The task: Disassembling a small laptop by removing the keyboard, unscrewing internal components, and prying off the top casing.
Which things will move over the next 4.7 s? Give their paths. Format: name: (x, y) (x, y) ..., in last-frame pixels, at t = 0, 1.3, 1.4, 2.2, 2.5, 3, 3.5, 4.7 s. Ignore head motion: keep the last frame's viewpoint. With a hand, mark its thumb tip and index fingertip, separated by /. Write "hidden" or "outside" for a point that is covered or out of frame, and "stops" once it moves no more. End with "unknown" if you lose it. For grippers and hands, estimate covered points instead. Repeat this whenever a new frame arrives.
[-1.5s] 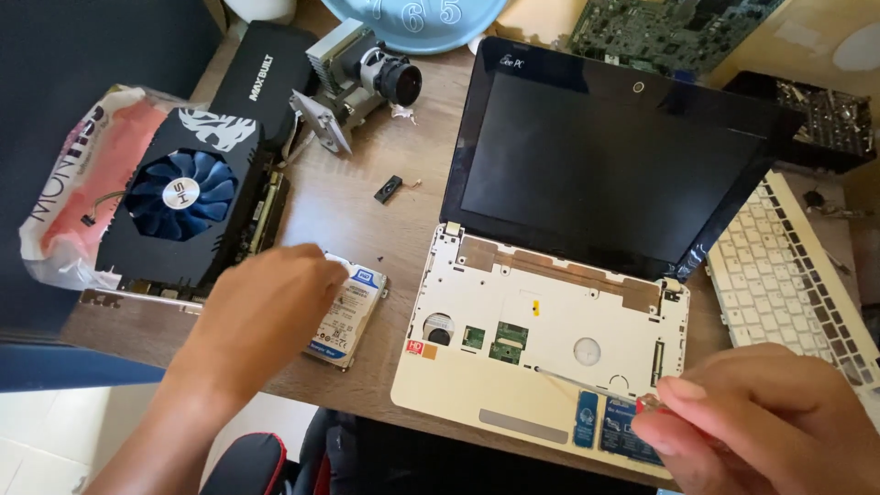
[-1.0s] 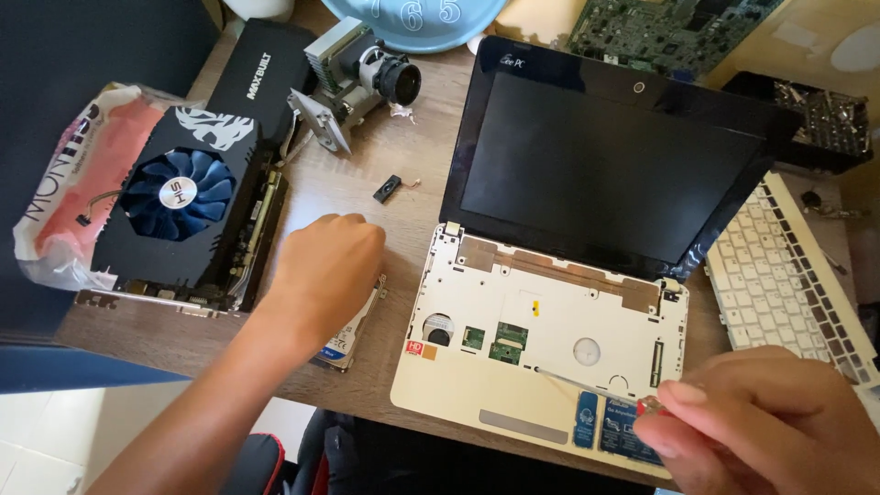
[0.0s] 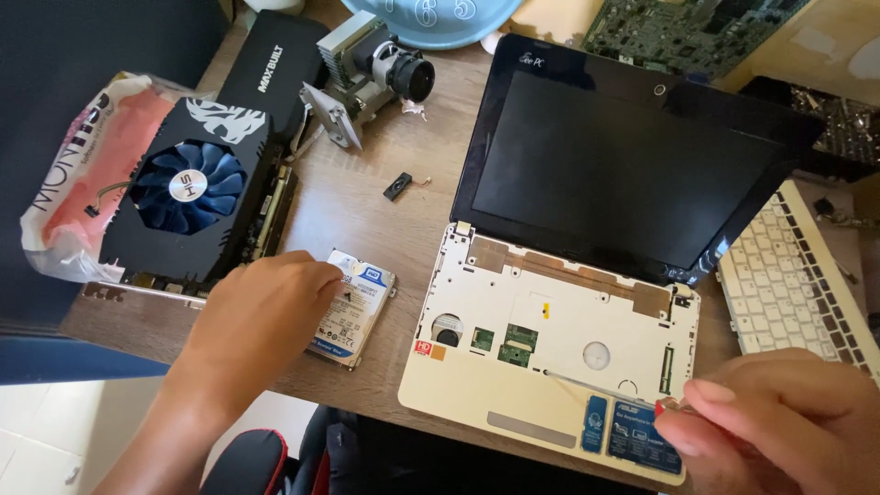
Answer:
hard drive with blue and white label: (352, 311) (336, 285) (324, 264) (350, 282) (353, 278) (355, 282) (346, 261) (348, 251)
red-handled screwdriver: (638, 401) (642, 406) (642, 407) (638, 413) (642, 412) stops
left hand: (327, 281)/(301, 316) (344, 333)/(356, 310) (333, 307)/(336, 293) (309, 287)/(314, 282) (312, 282)/(315, 279) (325, 279)/(326, 288) (345, 309)/(363, 297) (334, 249)/(333, 249)
right hand: (672, 426)/(689, 371) (675, 427)/(686, 379) (671, 430)/(681, 380) (668, 430)/(673, 392) (675, 432)/(684, 390) (679, 433)/(684, 387) (680, 436)/(682, 395) (671, 431)/(677, 391)

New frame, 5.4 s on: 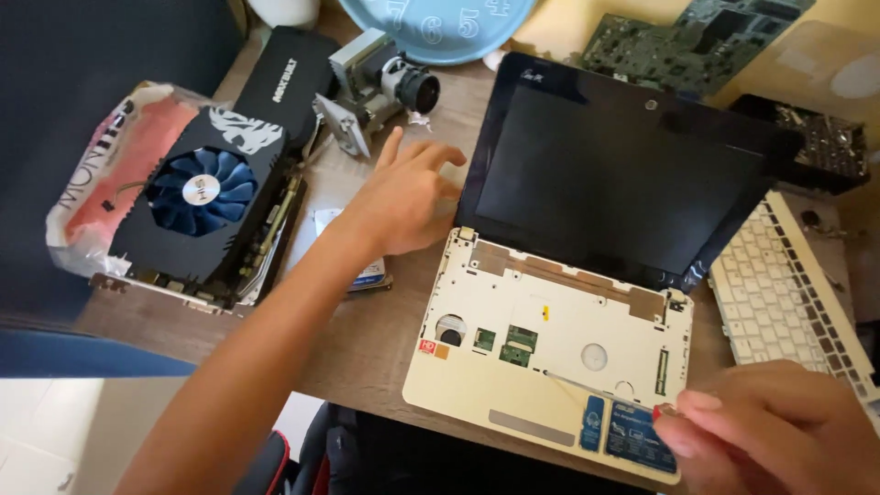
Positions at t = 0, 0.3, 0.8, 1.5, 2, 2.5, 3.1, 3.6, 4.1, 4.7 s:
red-handled screwdriver: (638, 406) (632, 405) (652, 415) (677, 427) (680, 435) (669, 431) (624, 413) (609, 373) (648, 345) (655, 363)
small Eee PC laptop: (572, 263) (568, 261) (594, 284) (599, 282) (599, 282) (598, 281) (588, 278) (560, 248) (564, 254) (564, 254)
white laptop top casing: (551, 355) (544, 355) (571, 377) (579, 379) (579, 379) (577, 379) (569, 377) (544, 343) (608, 320) (608, 320)
left hand: (452, 222)/(464, 209) (442, 221)/(458, 203) (475, 225)/(487, 215) (392, 187)/(408, 203) (329, 227)/(315, 263) (475, 204)/(473, 167) (489, 193)/(512, 179) (458, 169)/(478, 151) (594, 378)/(629, 352) (632, 389)/(637, 356)
right hand: (672, 423)/(674, 386) (661, 447)/(687, 384) unknown

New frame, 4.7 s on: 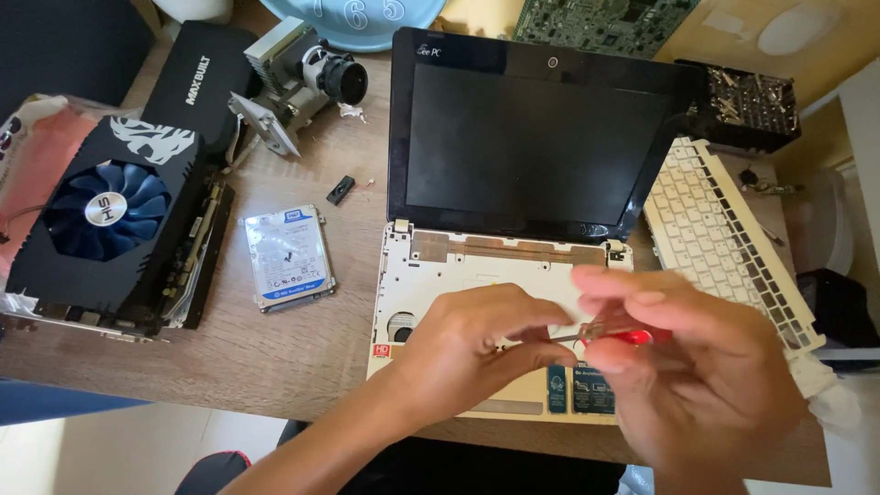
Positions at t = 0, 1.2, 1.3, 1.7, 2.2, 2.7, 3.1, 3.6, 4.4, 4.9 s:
red-handled screwdriver: (587, 333) (589, 343) (594, 340) (586, 333) (590, 333) (588, 325) (581, 316) (601, 355) (744, 333) (778, 353)
left hand: (571, 361)/(573, 327) (570, 354)/(547, 354) (573, 361)/(568, 340) (545, 354)/(570, 340) (570, 353)/(537, 346) (573, 351)/(562, 329) (549, 346)/(520, 355) (553, 354)/(549, 349) (521, 355)/(512, 339) (295, 264)/(296, 263)
right hand: (604, 352)/(647, 303) (567, 349)/(624, 299) (575, 347)/(658, 277) (598, 339)/(636, 296) (598, 350)/(647, 296) (581, 337)/(605, 292) (579, 322)/(582, 284) (581, 353)/(589, 280) (689, 326)/(723, 266) (744, 335)/(783, 298)

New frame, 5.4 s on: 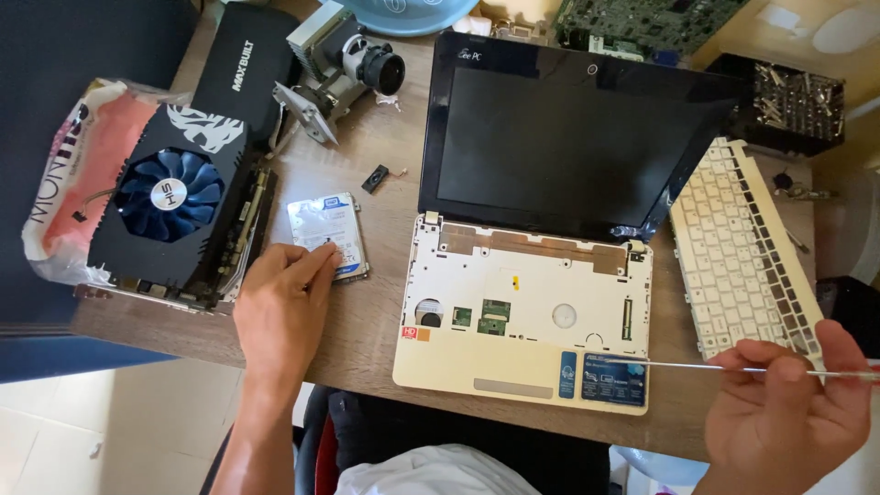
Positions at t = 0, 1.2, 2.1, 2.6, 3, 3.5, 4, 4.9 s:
red-handled screwdriver: (784, 370) (703, 254) stops
white laptop top casing: (525, 319) (525, 319) (525, 319) (530, 311) (529, 321) (528, 323) (530, 326) (593, 329)
left hand: (330, 256)/(329, 247) (420, 245)/(421, 211) (421, 235)/(428, 199) (430, 232)/(443, 198) (423, 233)/(435, 202) (415, 296)/(417, 271) (414, 319)/(415, 292) (403, 315)/(415, 290)
right hand: (788, 352)/(824, 322) (654, 313)/(669, 288) (659, 283)/(658, 260) (666, 270)/(649, 250) (658, 270)/(648, 251) (633, 341)/(662, 303) (635, 365)/(663, 326) (741, 340)/(770, 324)

